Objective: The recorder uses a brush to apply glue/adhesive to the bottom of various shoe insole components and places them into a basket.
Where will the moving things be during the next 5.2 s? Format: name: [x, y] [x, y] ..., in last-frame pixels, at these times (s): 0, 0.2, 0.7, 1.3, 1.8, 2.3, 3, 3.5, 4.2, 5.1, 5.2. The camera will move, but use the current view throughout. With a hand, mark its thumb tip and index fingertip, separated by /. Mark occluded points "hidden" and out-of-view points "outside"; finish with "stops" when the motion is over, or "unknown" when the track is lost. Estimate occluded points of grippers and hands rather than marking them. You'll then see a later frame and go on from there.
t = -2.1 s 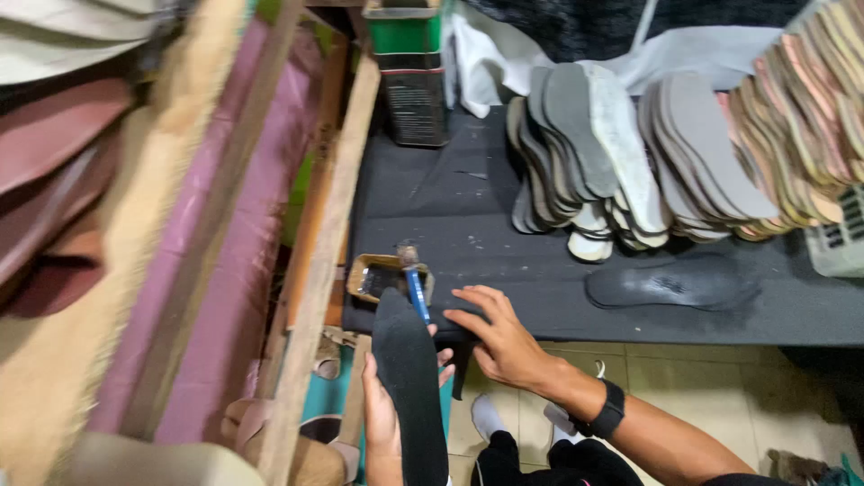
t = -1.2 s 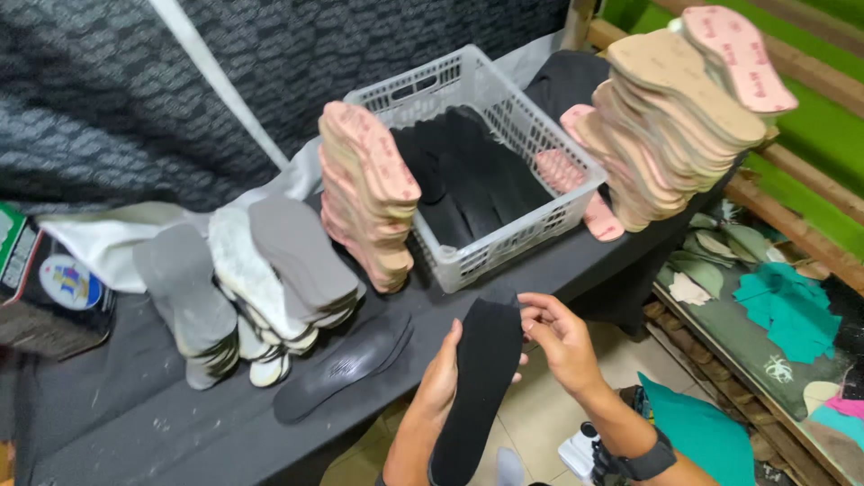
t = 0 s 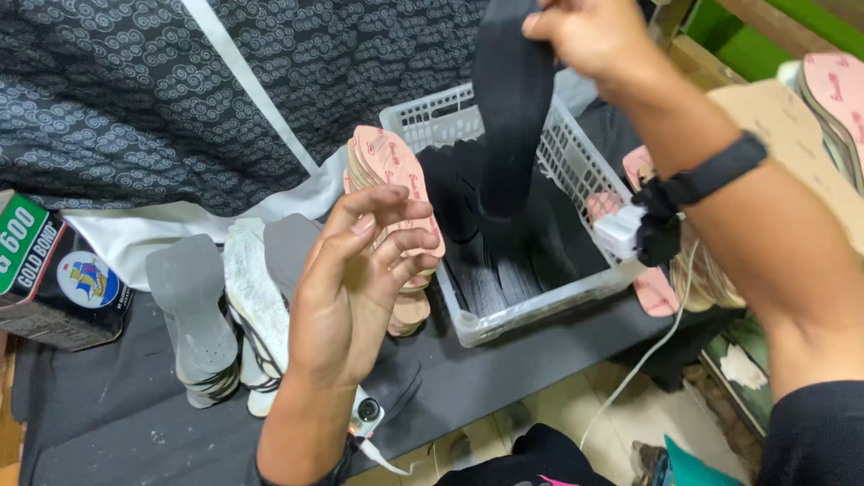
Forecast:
black insole: [512, 101] [499, 121] [487, 177] [478, 193] [478, 193] [478, 193] [478, 193] [478, 193] hidden hidden hidden
black insole: [391, 385] [391, 385] [391, 385] [391, 385] [391, 385] [391, 385] [327, 418] [325, 432] outside outside outside
left hand: [364, 225]/[394, 197] [408, 172]/[432, 154] [402, 188]/[417, 172] [356, 217]/[374, 200] [256, 346]/[278, 327] [201, 471]/[214, 459] outside/[221, 459] outside/[196, 480] outside outside outside
right hand: [529, 23]/[530, 16] [497, 65]/[496, 61] [469, 118]/[466, 128] [472, 120]/[477, 119] [464, 77]/[457, 74] [433, 352]/[424, 335] [380, 395]/[395, 368] [346, 417]/[350, 396] outside outside outside

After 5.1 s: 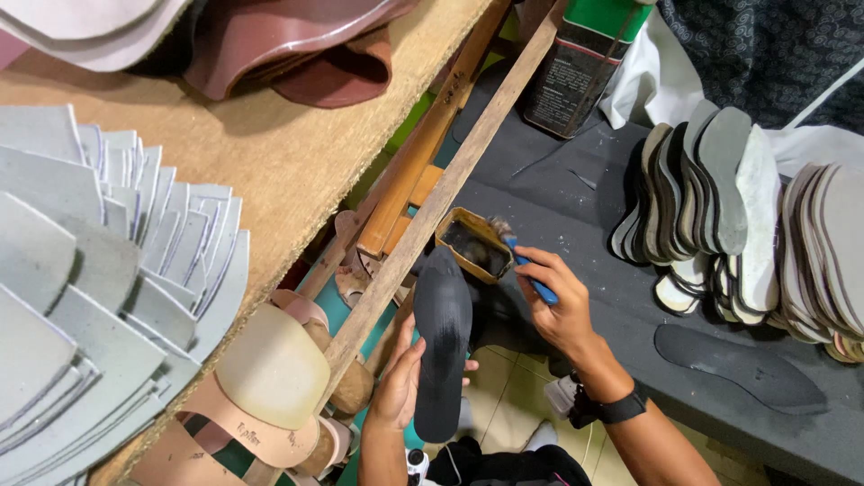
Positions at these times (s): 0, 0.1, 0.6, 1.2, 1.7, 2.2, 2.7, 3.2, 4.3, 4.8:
black insole: [440, 344] [438, 340] [433, 339] [445, 333] [469, 347] [490, 368] [500, 356] [551, 378] [613, 453] [606, 431]
blue-handled glue brush: [524, 263] [518, 269] [504, 267] [539, 265] [552, 280] [572, 284] [590, 322] [656, 383] outside outside
left hand: [423, 338]/[430, 304] [420, 334]/[425, 301] [410, 337]/[414, 303] [425, 339]/[426, 301] [459, 353]/[456, 315] [492, 364]/[485, 326] [486, 348]/[518, 335] [575, 370]/[598, 346] [670, 441]/[701, 427] [676, 433]/[693, 418]
right hand: [517, 277]/[518, 267] [514, 280]/[517, 270] [500, 277]/[502, 265] [549, 275]/[551, 265] [561, 286]/[560, 278] [592, 286]/[593, 274] [598, 329]/[602, 319] [666, 405]/[686, 397] outside outside

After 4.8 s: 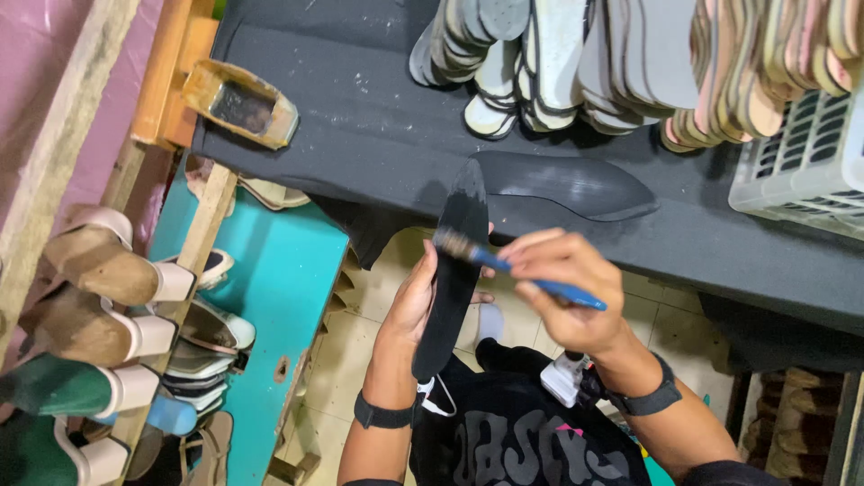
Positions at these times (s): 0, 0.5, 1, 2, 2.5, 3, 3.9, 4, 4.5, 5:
black insole: [454, 267] [480, 251] [486, 244] [465, 197] [461, 192] [458, 201] [425, 211] [425, 212] [419, 209] [445, 220]
blue-handled glue brush: [517, 270] [551, 265] [544, 292] [492, 332] [482, 350] [479, 370] [495, 381] [505, 364] [493, 379] [503, 316]
left hand: [430, 243]/[470, 228] [442, 214]/[501, 217] [407, 207]/[505, 205] [430, 157]/[487, 156] [429, 152]/[483, 151] [427, 160]/[479, 156] [383, 176]/[437, 165] [382, 178]/[437, 165] [376, 176]/[428, 164] [406, 186]/[462, 176]
right hand: [512, 282]/[517, 271] [538, 282]/[545, 271] [539, 311]/[539, 301] [496, 362]/[481, 344] [486, 376]/[474, 361] [485, 398]/[472, 384] [493, 396]/[489, 390] [495, 378]/[496, 373] [489, 389]/[485, 385] [498, 321]/[497, 309]

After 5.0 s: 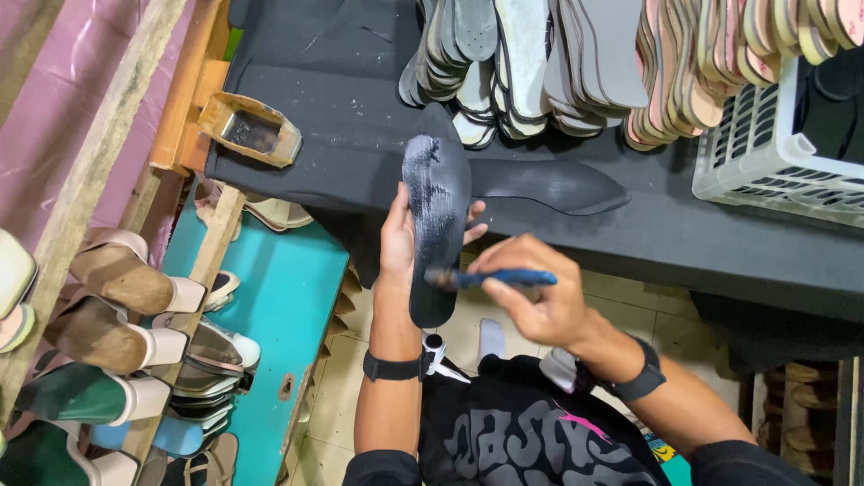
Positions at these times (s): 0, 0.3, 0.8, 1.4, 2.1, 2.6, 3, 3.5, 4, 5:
black insole: [437, 213] [441, 217] [452, 229] [455, 243] [472, 258] [473, 261] [475, 266] [475, 272] [472, 278] [462, 290]
blue-handled glue brush: [491, 278] [472, 312] [512, 258] [512, 312] [537, 268] [554, 269] [573, 263] [574, 265] [578, 264] [531, 229]
left hand: [401, 184]/[450, 174] [407, 185]/[454, 175] [420, 194]/[475, 197] [424, 209]/[477, 203] [449, 221]/[498, 226] [450, 226]/[490, 225] [453, 226]/[504, 228] [451, 229]/[497, 230] [452, 236]/[495, 236] [446, 246]/[483, 246]
right hand: [488, 283]/[486, 272] [480, 347]/[465, 315] [508, 279]/[505, 261] [517, 326]/[509, 315] [535, 279]/[533, 267] [544, 283]/[544, 267] [560, 282]/[562, 265] [573, 285]/[568, 268] [567, 277]/[567, 262] [520, 239]/[523, 224]

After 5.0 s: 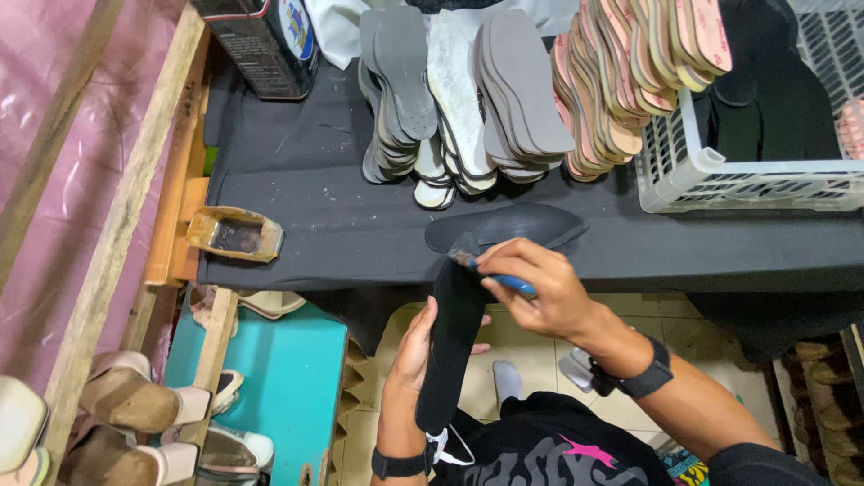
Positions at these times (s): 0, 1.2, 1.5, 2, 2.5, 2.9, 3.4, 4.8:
black insole: [452, 335] [287, 302] [259, 329] [249, 341] [327, 297] [508, 270] [687, 293] [827, 7]
blue-handled glue brush: [493, 273] [307, 248] [259, 216] [249, 239] stops
left hand: [429, 297]/[464, 290] [231, 283]/[267, 260] [195, 316]/[228, 289] [176, 324]/[212, 295] [274, 262]/[318, 245] [494, 218]/[523, 225] [701, 235]/[723, 252] [648, 134]/[662, 130]
right hand: [487, 282]/[485, 269] [302, 254]/[299, 246] [253, 223]/[247, 215] [273, 273]/[228, 252] [377, 251]/[362, 232] [590, 246]/[589, 225] [805, 258]/[802, 234] outside

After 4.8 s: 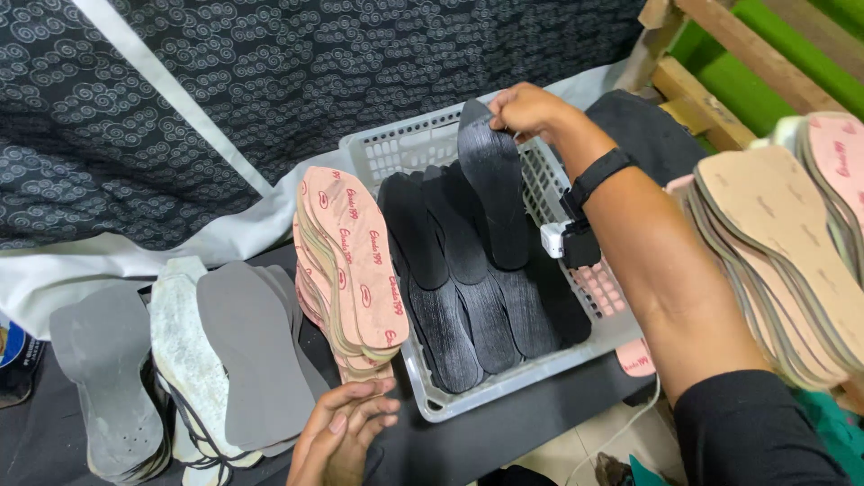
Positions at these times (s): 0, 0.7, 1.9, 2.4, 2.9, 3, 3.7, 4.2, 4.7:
black insole: [495, 185] [493, 220] [493, 220] [493, 220] [493, 220] [493, 220] hidden hidden hidden
left hand: [337, 418]/[363, 386] [337, 413]/[362, 391] outside outside outside outside outside outside outside
right hand: [491, 119]/[495, 120] [492, 141]/[498, 135] outside/[358, 463] outside/[331, 456] outside/[332, 472] outside/[315, 482] outside outside outside

